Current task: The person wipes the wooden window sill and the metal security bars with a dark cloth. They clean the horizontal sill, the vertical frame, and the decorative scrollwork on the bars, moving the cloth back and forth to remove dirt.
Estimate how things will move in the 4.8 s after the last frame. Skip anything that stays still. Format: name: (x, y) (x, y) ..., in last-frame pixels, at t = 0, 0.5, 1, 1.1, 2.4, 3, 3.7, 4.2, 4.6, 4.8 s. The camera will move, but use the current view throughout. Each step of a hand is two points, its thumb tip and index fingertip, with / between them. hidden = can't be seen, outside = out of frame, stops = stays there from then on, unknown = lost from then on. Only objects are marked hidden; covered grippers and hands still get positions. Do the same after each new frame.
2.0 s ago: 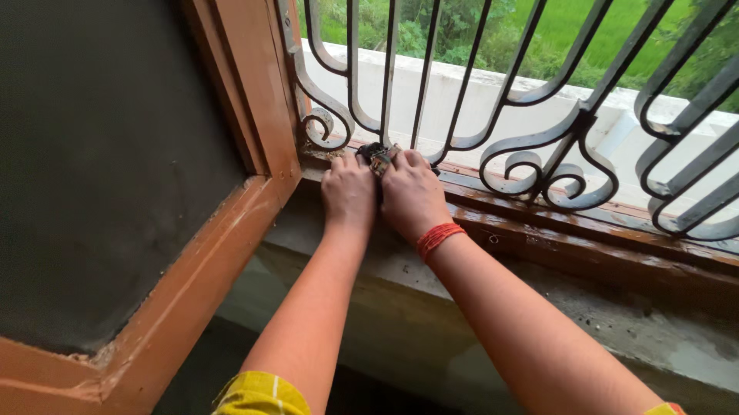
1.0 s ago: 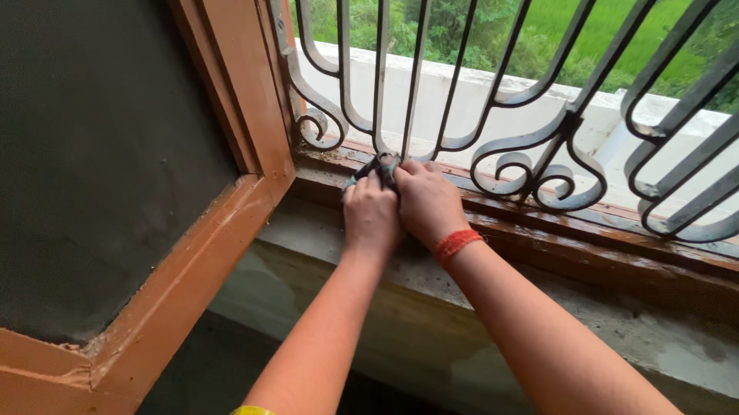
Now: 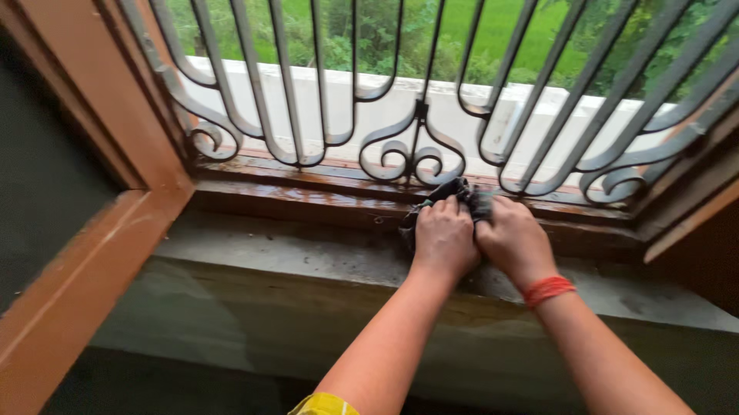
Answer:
dark patterned cloth: (460, 198) (532, 212) (505, 210) (505, 210) (633, 296) (667, 317) outside outside outside outside
wooden window shutter with dark pane: (707, 254) (707, 254) (707, 254) (707, 254) (707, 254) (707, 254) (707, 254) outside outside outside
left hand: (468, 230)/(459, 210) (507, 227)/(467, 184) (501, 244)/(476, 202) (502, 243)/(475, 204) (611, 287)/(617, 295) (662, 297)/(657, 313) outside outside outside outside
right hand: (485, 222)/(485, 214) (591, 197)/(585, 215) (531, 220)/(543, 207) (533, 218)/(542, 205) (699, 316)/(698, 311) (735, 337)/(735, 334) outside outside outside outside

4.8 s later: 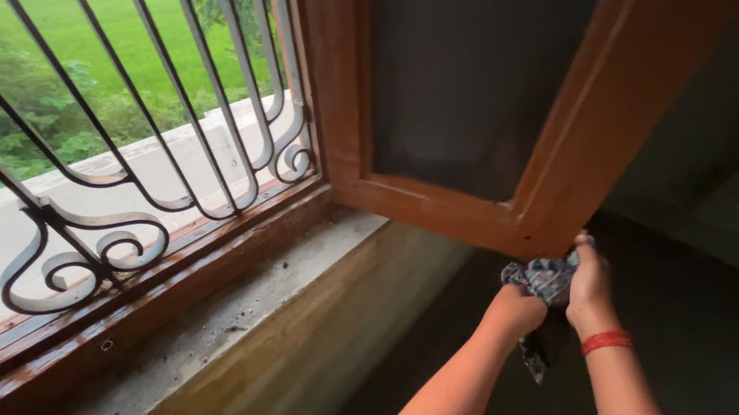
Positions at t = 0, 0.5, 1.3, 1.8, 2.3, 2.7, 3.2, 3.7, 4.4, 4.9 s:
dark patterned cloth: (545, 286) (595, 229) (649, 129) (602, 121) (575, 77) outside (579, 106) (527, 132) (469, 187) (441, 204)
wooden window shutter with dark pane: (473, 98) outside stops
left hand: (538, 305)/(537, 296) (579, 251)/(588, 256) (615, 137)/(615, 154) (565, 120)/(562, 129) (541, 79)/(525, 76) (561, 3)/outside (542, 120)/(550, 81) (504, 147)/(508, 126) (444, 195)/(447, 193) (421, 222)/(421, 218)
right hand: (583, 235)/(567, 228) (638, 202)/(610, 205) (675, 135)/(674, 120) (627, 134)/(628, 109) (601, 90)/(630, 66) (658, 13)/outside (618, 118)/(624, 83) (519, 168)/(545, 148) (494, 203)/(492, 190) (462, 225)/(457, 216)

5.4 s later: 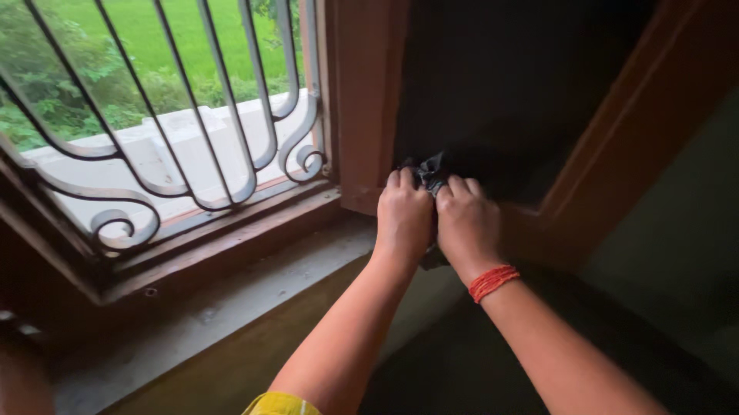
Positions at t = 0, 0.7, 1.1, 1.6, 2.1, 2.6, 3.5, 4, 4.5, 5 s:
dark patterned cloth: (430, 187) (515, 197) (435, 188) (394, 207) (305, 199) (252, 188) (250, 221) (239, 219) (234, 232) (173, 226)
left hand: (426, 205)/(423, 192) (505, 224)/(502, 213) (426, 208)/(430, 199) (380, 220)/(385, 214) (287, 218)/(291, 210) (234, 207)/(235, 191) (235, 233)/(192, 209) (233, 251)/(229, 234) (215, 248)/(196, 235) (127, 232)/(126, 223)
right hand: (446, 199)/(443, 197) (531, 216)/(529, 217) (448, 198)/(447, 199) (412, 208)/(406, 209) (321, 212)/(316, 207) (270, 204)/(266, 194) (279, 211)/(275, 203) (239, 212)/(237, 197) (236, 214)/(235, 207) (188, 206)/(191, 197)

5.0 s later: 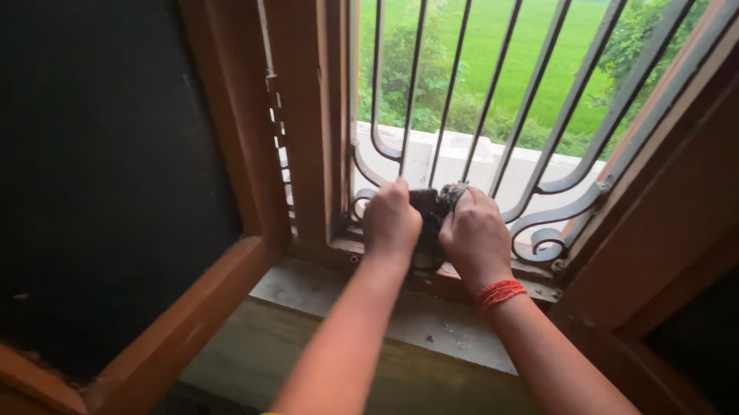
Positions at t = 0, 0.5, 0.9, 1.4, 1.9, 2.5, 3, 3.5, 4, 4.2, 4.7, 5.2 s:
dark patterned cloth: (431, 217) (425, 246) (407, 243) (448, 254) (478, 254) (473, 252) (504, 260) (457, 239) (463, 112) (475, 29) (461, 27) outside
left hand: (400, 201)/(403, 195) (399, 264)/(399, 255) (387, 255)/(389, 242) (435, 272)/(432, 273) (454, 279)/(448, 268) (456, 282)/(445, 268) (488, 275)/(484, 263) (441, 255)/(438, 254) (432, 120)/(422, 98) (448, 13)/(444, 12) (443, 33)/(424, 28) outside
right hand: (454, 211)/(460, 204) (437, 244)/(460, 242) (413, 273)/(415, 253) (456, 274)/(451, 273) (486, 283)/(484, 276) (486, 281)/(480, 273) (523, 277)/(522, 267) (462, 261)/(469, 242) (475, 112)/(491, 100) unknown

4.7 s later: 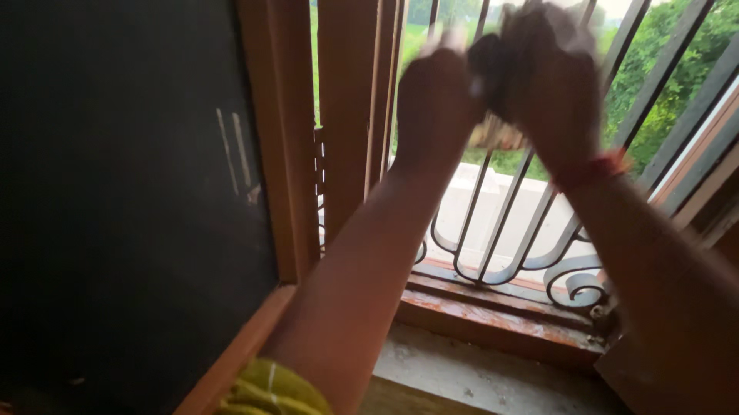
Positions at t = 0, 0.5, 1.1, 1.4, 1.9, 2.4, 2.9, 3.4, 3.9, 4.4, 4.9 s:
dark patterned cloth: (499, 75) outside (461, 155) (452, 172) (601, 19) (565, 81) (534, 170) (518, 220) (508, 276) (473, 285) (528, 302)
left hand: (481, 81)/(460, 75) (452, 25)/(458, 26) (414, 185)/(415, 183) (434, 196)/(431, 199) (567, 2)/(565, 6) (533, 104)/(530, 94) (520, 188)/(495, 162) (498, 237)/(482, 218) (484, 288)/(483, 275) (450, 307)/(450, 299) (525, 338)/(512, 321)

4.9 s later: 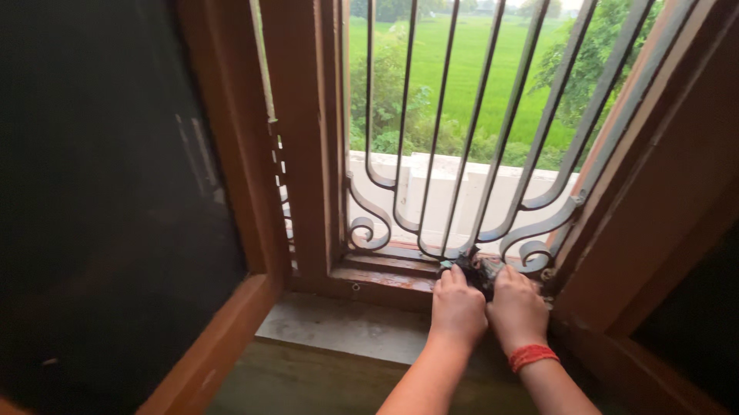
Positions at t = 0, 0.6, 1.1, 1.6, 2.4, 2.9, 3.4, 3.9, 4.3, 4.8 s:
dark patterned cloth: (479, 273) (398, 268) (458, 277) (513, 204) (515, 217) (525, 25) outside outside (471, 21) (446, 25)
left hand: (479, 305)/(467, 293) (393, 299)/(387, 291) (458, 311)/(443, 295) (487, 243)/(469, 200) (492, 282)/(475, 235) (457, 30)/(447, 24) outside outside (433, 6)/(415, 10) (423, 24)/(409, 19)
right hand: (499, 292)/(503, 274) (415, 287)/(415, 276) (474, 305)/(478, 293) (524, 209)/(540, 186) (530, 204)/(546, 169) (595, 19)/(602, 28) outside outside outside outside

